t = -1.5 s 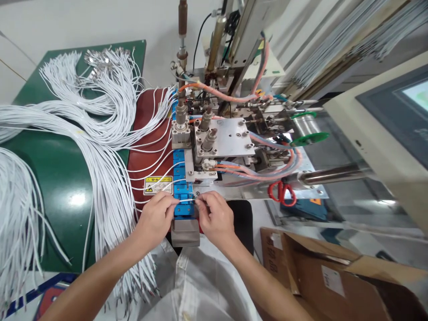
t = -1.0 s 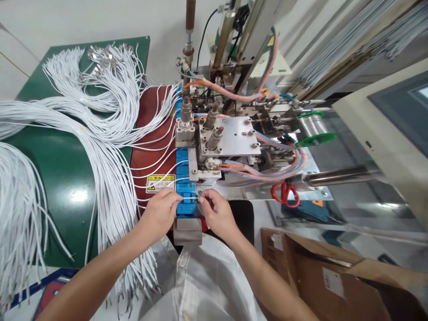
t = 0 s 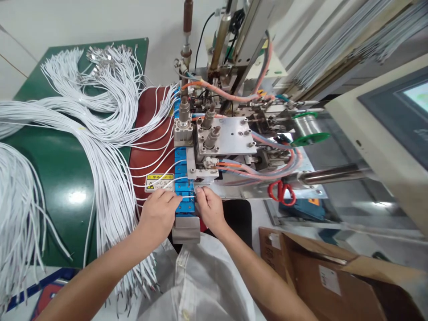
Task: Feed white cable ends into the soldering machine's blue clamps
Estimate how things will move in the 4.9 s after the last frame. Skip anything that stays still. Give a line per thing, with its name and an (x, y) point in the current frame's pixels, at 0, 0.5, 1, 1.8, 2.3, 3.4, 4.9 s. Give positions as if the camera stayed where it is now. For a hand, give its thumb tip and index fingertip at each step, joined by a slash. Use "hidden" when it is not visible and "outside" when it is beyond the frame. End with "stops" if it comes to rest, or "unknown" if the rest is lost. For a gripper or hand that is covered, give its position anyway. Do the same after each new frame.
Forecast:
white cable: (185, 197) (172, 181) stops
white cable: hidden (157, 232) (191, 210) (190, 205) (189, 203) (189, 206) (185, 197)
left hand: (175, 202)/(182, 199) (149, 236)/(150, 243) (183, 209)/(188, 207) (187, 205)/(191, 206) (187, 205)/(190, 208) (188, 208)/(191, 212) (175, 198)/(183, 198)
right hand: (199, 188)/(203, 202) (224, 192)/(216, 205) (209, 214)/(202, 212) (198, 203)/(196, 209) (195, 201)/(194, 207) (196, 204)/(196, 212) (199, 192)/(199, 201)

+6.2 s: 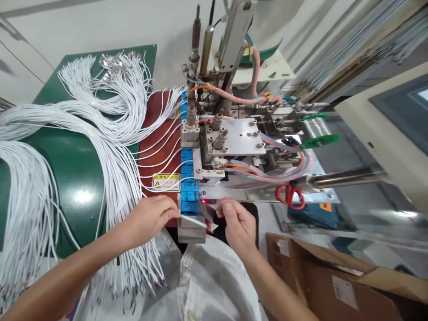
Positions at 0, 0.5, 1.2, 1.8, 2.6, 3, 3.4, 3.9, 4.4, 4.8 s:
white cable: (186, 218) (198, 203) (200, 201) (196, 200) (198, 200) (195, 201) (191, 197) (191, 196) (191, 196) (197, 199)
left hand: (175, 211)/(176, 218) (196, 205)/(203, 194) (198, 204)/(203, 206) (195, 203)/(197, 205) (196, 204)/(198, 207) (192, 203)/(196, 198) (182, 197)/(188, 198) (182, 198)/(187, 199) (182, 198)/(189, 198) (195, 200)/(202, 201)
right hand: (226, 204)/(215, 211) (219, 203)/(210, 198) (207, 200)/(205, 205) (203, 201)/(200, 205) (206, 200)/(202, 206) (206, 198)/(205, 204) (205, 197)/(204, 202) (207, 197)/(204, 200) (206, 197)/(204, 201) (206, 198)/(205, 203)

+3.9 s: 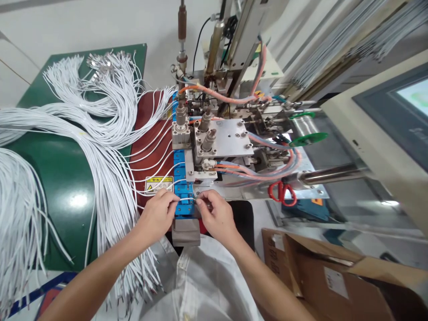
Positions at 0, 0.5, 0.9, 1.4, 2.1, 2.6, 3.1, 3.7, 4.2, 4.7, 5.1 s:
left hand: (175, 201)/(181, 202) (175, 201)/(182, 201) (188, 204)/(195, 204) (188, 204)/(191, 200) (179, 202)/(185, 200) (175, 199)/(182, 200) stops

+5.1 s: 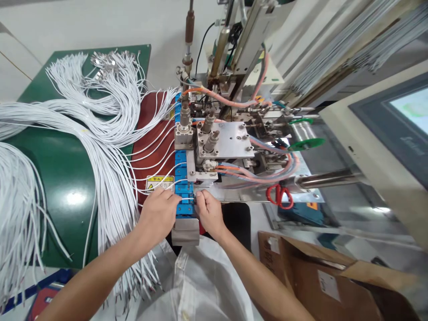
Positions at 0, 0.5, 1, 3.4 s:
white cable: (185, 199) (172, 184) (172, 184) hidden
small bunch of white cables: (156, 119) (156, 119) (156, 119) (158, 99)
left hand: (175, 201)/(181, 202) (156, 233)/(161, 235) (166, 240)/(166, 248) (166, 105)/(162, 101)
right hand: (198, 192)/(202, 206) (224, 194)/(217, 205) (221, 201)/(216, 215) unknown

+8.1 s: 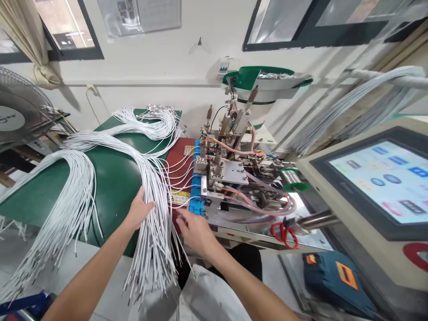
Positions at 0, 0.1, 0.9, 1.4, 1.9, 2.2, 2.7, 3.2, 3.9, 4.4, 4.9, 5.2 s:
white cable: hidden hidden (178, 219) (184, 229) (186, 220) (187, 230) (209, 210) (206, 209) stops
long bundle of white cables: (152, 181) (152, 179) (152, 180) (151, 170) stops
left hand: (157, 201)/(153, 187) (156, 201)/(152, 186) (154, 201)/(149, 185) (152, 201)/(149, 188) (173, 228)/(180, 221) (191, 230)/(189, 230) (203, 212)/(209, 209) (204, 211)/(208, 207) (202, 210)/(206, 211) (202, 212)/(205, 214) (203, 212)/(207, 212) (203, 211)/(206, 209)
right hand: (179, 219)/(172, 214) (177, 206)/(172, 199) (167, 206)/(167, 203) (183, 241)/(178, 228) (210, 252)/(202, 242) (221, 240)/(215, 237) (216, 208)/(212, 209) (212, 207)/(209, 208) (210, 207)/(208, 209) (212, 207)/(212, 215) (210, 209)/(209, 213) (212, 212)/(209, 213)

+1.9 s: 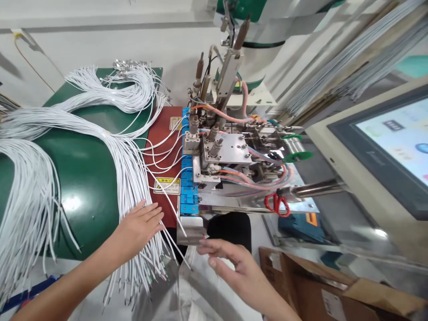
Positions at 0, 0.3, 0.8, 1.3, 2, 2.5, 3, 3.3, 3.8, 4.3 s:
white cable: (176, 215) (178, 226) (202, 204) (199, 200) (196, 201) (199, 202) (198, 201) (198, 202) (193, 199) (193, 199)
left hand: (162, 227)/(169, 217) (183, 227)/(181, 227) (196, 208)/(203, 202) (197, 204)/(201, 198) (195, 203)/(199, 202) (195, 205)/(199, 207) (196, 205)/(200, 203) (195, 203)/(199, 199) (185, 197)/(191, 199) (183, 197)/(189, 199)
right hand: (207, 256)/(197, 242) (219, 238)/(211, 234) (211, 203)/(207, 205) (206, 199)/(203, 201) (203, 199)/(201, 202) (207, 200)/(206, 209) (204, 201)/(203, 206) (206, 203)/(202, 204) (206, 200)/(203, 204) (205, 199)/(203, 204)

